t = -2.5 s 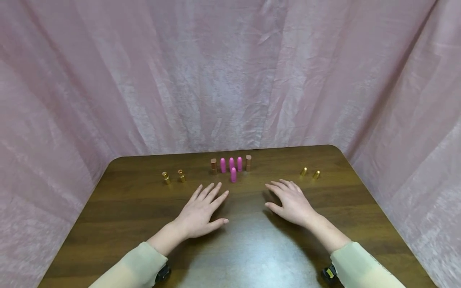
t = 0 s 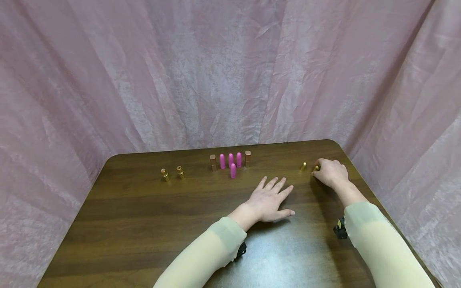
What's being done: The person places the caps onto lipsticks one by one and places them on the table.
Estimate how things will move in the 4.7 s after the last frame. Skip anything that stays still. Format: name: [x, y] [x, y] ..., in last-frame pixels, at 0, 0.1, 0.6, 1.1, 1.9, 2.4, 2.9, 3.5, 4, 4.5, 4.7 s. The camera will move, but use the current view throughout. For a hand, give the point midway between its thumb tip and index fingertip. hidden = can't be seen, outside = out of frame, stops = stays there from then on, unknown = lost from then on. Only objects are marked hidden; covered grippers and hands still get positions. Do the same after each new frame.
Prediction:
gold lipstick cap: [317, 168] [317, 168] [317, 170] [311, 176] [280, 189] [256, 193] [238, 192] [216, 195] [214, 195] [217, 196] [219, 196]
right hand: [311, 169] [311, 168] [312, 171] [308, 176] [276, 190] [252, 194] [235, 193] [214, 194] [212, 195] [214, 196] [217, 195]

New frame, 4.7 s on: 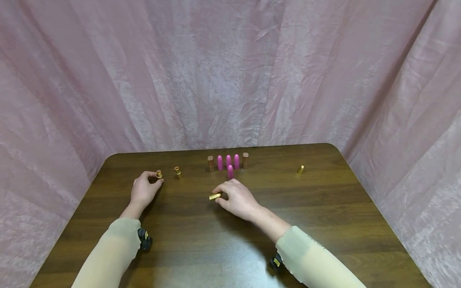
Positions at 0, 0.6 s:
gold lipstick cap: [215, 197] [234, 190]
gold lipstick base: [159, 175] [169, 178]
right hand: [213, 196] [231, 191]

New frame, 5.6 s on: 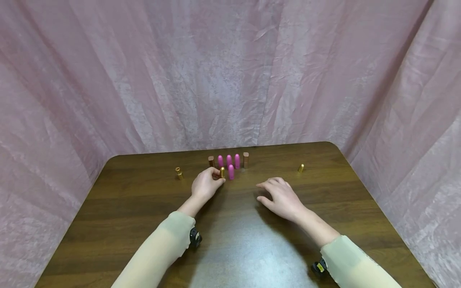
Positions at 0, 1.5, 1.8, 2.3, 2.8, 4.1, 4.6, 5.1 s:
gold lipstick cap: [302, 167] [302, 167] [302, 167] [303, 167] [301, 166] [278, 177] [249, 187] [245, 189]
left hand: [221, 177] [242, 192] [262, 201] [281, 200] unknown
right hand: [255, 191] [280, 183] [297, 171] [301, 165] [298, 165] [277, 178] [248, 187] [243, 189]

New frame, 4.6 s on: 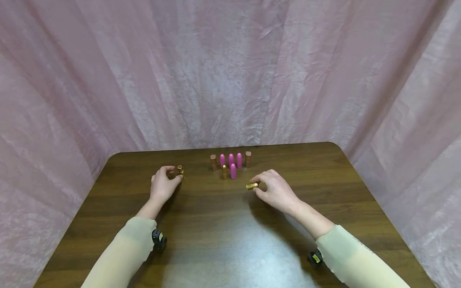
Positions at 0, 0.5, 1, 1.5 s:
gold lipstick cap: [252, 186] [247, 188] [250, 180] [241, 182]
gold lipstick base: [181, 170] [181, 170] [202, 175] [225, 186]
left hand: [176, 171] [179, 173] [196, 178] [220, 187]
right hand: [251, 186] [246, 188] [248, 180] [240, 181]

